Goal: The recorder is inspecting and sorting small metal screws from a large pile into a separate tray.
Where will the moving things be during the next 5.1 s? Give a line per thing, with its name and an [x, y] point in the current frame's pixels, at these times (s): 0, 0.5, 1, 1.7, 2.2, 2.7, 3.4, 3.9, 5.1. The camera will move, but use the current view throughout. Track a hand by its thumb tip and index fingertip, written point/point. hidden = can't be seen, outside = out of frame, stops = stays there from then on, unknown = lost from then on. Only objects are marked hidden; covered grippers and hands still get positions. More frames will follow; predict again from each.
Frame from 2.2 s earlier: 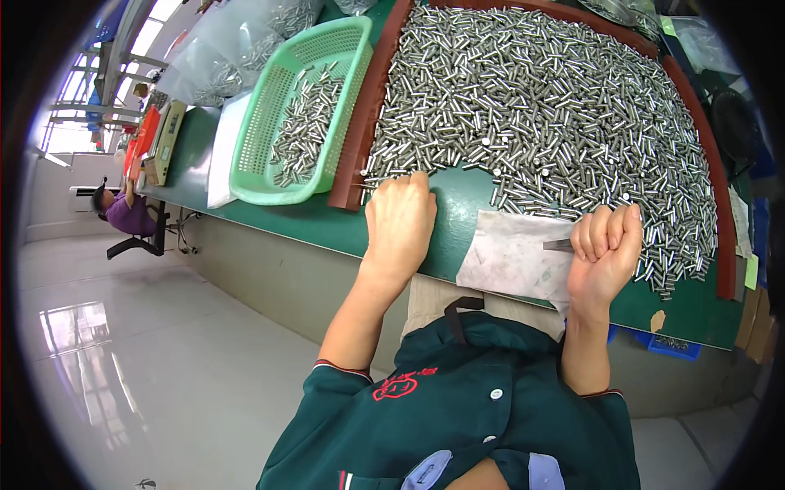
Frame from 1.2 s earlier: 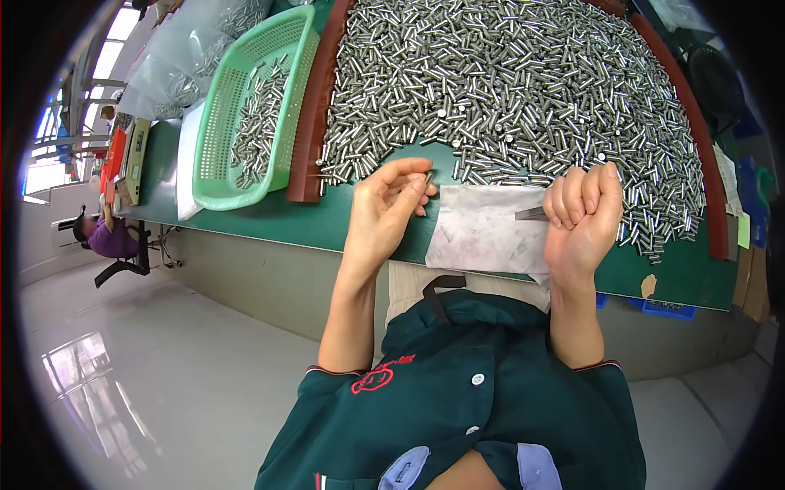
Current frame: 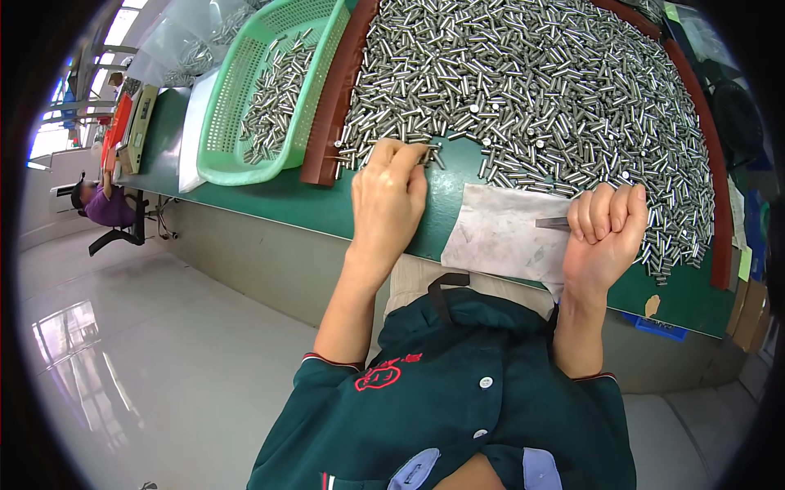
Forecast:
small silver screw: hidden hidden hidden [368, 177] [395, 175] [399, 180] hidden hidden hidden
small silver screw: hidden hidden hidden hidden hidden hidden hidden [382, 174] [405, 175]
left hand: [410, 167]/[418, 149] [419, 163]/[431, 152] [413, 159]/[431, 152] [358, 184]/[359, 174] [390, 178]/[390, 172] [392, 174]/[409, 170] [358, 165]/[376, 189] [378, 178]/[377, 168] [390, 169]/[409, 171]

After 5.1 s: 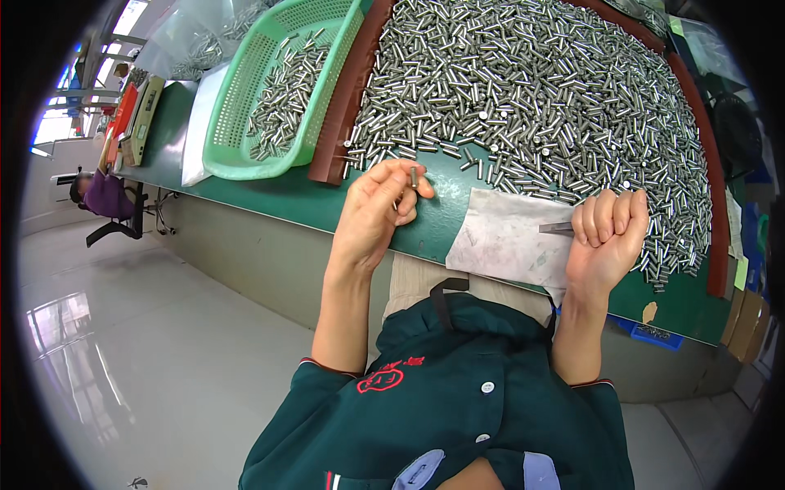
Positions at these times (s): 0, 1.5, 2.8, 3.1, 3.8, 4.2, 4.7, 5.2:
small silver screw: hidden hidden [432, 174] [431, 177] [518, 232] stops
left hand: [399, 171]/[417, 174] [375, 158]/[396, 158] [426, 174]/[438, 171] [426, 177]/[435, 174] [513, 237]/[510, 230] stops

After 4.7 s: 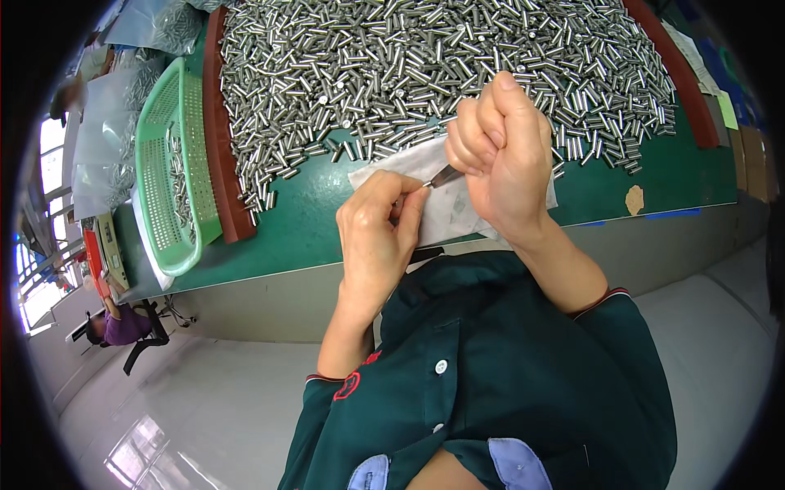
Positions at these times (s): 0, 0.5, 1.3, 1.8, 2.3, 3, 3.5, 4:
small silver screw: [426, 185] [424, 180] [324, 186] hidden hidden hidden hidden hidden
small silver screw: hidden hidden hidden hidden hidden [312, 171] [310, 175] [416, 190]
left hand: [417, 194]/[408, 195] [417, 189]/[410, 192] [307, 187]/[331, 172] [155, 208]/[138, 205] [274, 202]/[266, 204] [303, 180]/[308, 170] [304, 182]/[312, 168] [414, 200]/[409, 194]

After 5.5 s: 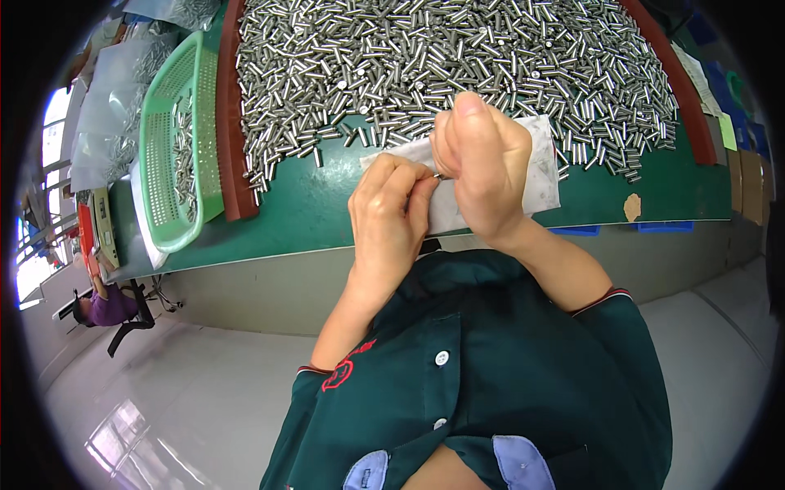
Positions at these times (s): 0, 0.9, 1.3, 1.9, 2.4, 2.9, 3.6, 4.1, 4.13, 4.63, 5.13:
small silver screw: hidden hidden hidden [325, 167] [431, 181] [435, 183] [435, 182] [432, 186] [429, 186] [364, 184] hidden
left hand: [424, 182]/[419, 180] [288, 164]/[313, 160] [313, 166]/[317, 158] [321, 172]/[327, 169] [421, 194]/[415, 190] [426, 193]/[418, 192] [426, 191]/[419, 194] [422, 189]/[415, 188] [420, 189]/[414, 188] [341, 169]/[365, 176] [307, 160]/[299, 158]
right hand: [466, 99]/[468, 157] [494, 88]/[499, 147] [499, 88]/[501, 146] unknown

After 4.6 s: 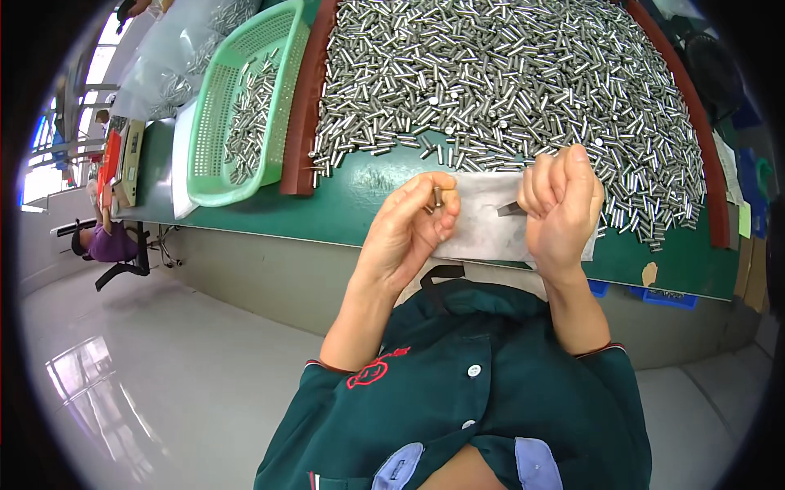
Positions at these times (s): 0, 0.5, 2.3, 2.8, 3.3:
left hand: [421, 177]/[440, 191] [380, 158]/[373, 154] [383, 164]/[391, 158] [339, 150]/[367, 165] [399, 153]/[381, 158]

